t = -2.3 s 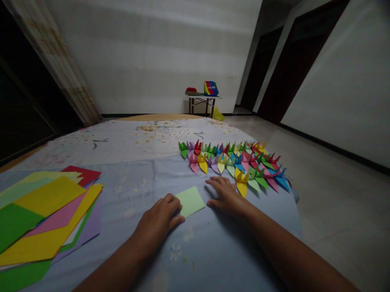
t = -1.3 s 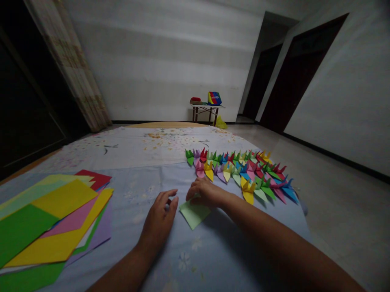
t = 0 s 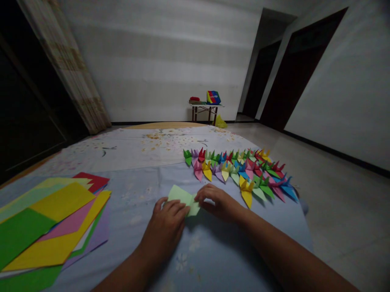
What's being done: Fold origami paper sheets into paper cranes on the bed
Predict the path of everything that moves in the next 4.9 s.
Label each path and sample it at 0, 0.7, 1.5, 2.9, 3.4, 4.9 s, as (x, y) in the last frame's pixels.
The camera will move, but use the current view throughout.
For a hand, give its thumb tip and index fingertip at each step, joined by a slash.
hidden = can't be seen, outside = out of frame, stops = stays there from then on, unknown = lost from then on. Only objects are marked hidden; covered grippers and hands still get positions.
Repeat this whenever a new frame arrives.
light green origami paper: (184, 200) (191, 207) stops
left hand: (180, 219)/(192, 211) (188, 228)/(196, 221) (197, 234)/(201, 223) (200, 237)/(201, 218) (201, 237)/(201, 219) (195, 242)/(197, 225)
right hand: (201, 204)/(200, 207) (212, 213)/(206, 214) (208, 203)/(207, 203) (206, 203)/(204, 201) (204, 206)/(204, 187) (210, 208)/(210, 188)

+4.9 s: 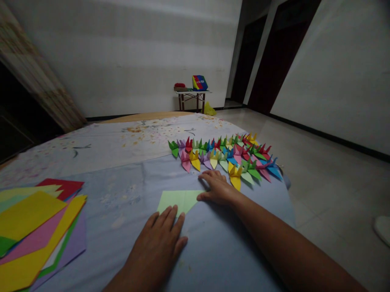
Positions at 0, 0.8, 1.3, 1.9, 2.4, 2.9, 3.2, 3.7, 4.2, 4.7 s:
light green origami paper: (178, 200) (178, 200) (179, 197) (183, 203) (185, 205) (184, 205) (184, 205) (179, 203) (176, 200) (176, 200)
left hand: (184, 237)/(186, 218) (185, 227)/(185, 220) (174, 210)/(178, 206) (172, 204)/(168, 215) (175, 217)/(181, 209) (176, 218)/(181, 209) (175, 218)/(180, 209) (175, 219)/(181, 213) (175, 220)/(182, 208) (178, 225)/(185, 212)
right hand: (199, 199)/(198, 178) (194, 199)/(196, 193) (188, 181)/(181, 186) (189, 191)/(187, 190) (195, 195)/(186, 191) (202, 208)/(193, 205) (206, 223)/(190, 206) (193, 201)/(192, 199) (186, 197)/(190, 194) (186, 197)/(189, 194)

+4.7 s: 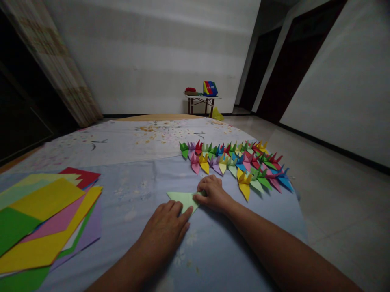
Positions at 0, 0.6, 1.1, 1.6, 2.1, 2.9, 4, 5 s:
left hand: (187, 224)/(194, 212) (185, 222)/(193, 208) (183, 233)/(190, 220) (184, 240)/(191, 221) (187, 245)/(192, 217) (193, 256)/(195, 218) (194, 220)/(197, 208) (191, 220)/(197, 206)
right hand: (195, 197)/(198, 195) (196, 194)/(199, 195) (195, 196)/(199, 195) (195, 196)/(198, 195) (195, 196)/(198, 195) (195, 196)/(198, 194) (195, 196)/(199, 192) (205, 194)/(207, 190)

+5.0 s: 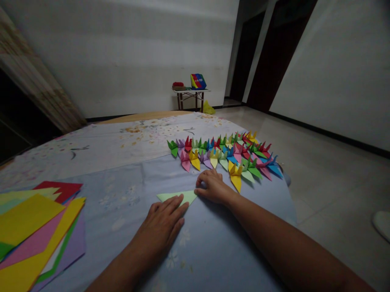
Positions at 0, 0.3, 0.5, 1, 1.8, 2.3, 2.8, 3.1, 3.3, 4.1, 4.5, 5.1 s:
light green origami paper: (182, 195) (183, 196) (177, 196) (183, 197) (177, 199) (179, 199) (179, 201) (176, 202) (177, 204) (173, 193) (178, 197) (181, 197)
left hand: (183, 221)/(189, 206) (183, 221)/(189, 207) (183, 221)/(189, 207) (182, 222)/(189, 207) (184, 234)/(187, 215) (182, 237)/(184, 220) (177, 230)/(183, 222) (170, 214)/(166, 227) (170, 208)/(164, 224) (167, 201)/(162, 189) (168, 201)/(167, 190) (170, 199)/(162, 193)
right hand: (196, 192)/(198, 187) (199, 184)/(199, 181) (186, 193)/(192, 183) (200, 188)/(207, 182) (188, 197)/(197, 189) (201, 190)/(203, 186) (190, 197)/(191, 186) (190, 202)/(188, 189) (193, 201)/(190, 193) (188, 197)/(188, 194) stops

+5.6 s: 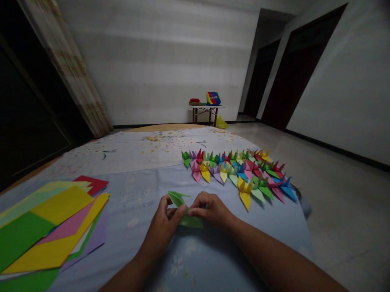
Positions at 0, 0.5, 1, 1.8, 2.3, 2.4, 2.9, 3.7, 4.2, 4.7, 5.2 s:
light green origami paper: (185, 210) (184, 208) (185, 209) (178, 205) (180, 205) (183, 204) (184, 202) (187, 203) stops
left hand: (185, 205)/(181, 200) (182, 208)/(179, 192) (185, 211)/(181, 194) (175, 201)/(175, 190) (178, 200)/(183, 196) (180, 200)/(185, 202) (183, 204)/(184, 211) (188, 209)/(183, 193) stops
right hand: (188, 213)/(192, 213) (193, 208)/(194, 207) (193, 209)/(192, 209) (196, 204)/(187, 201) (190, 207)/(187, 196) (191, 205)/(189, 194) (194, 204)/(192, 186) (188, 219)/(185, 196) (190, 216)/(185, 198) (191, 214)/(185, 200) (190, 220)/(185, 202)

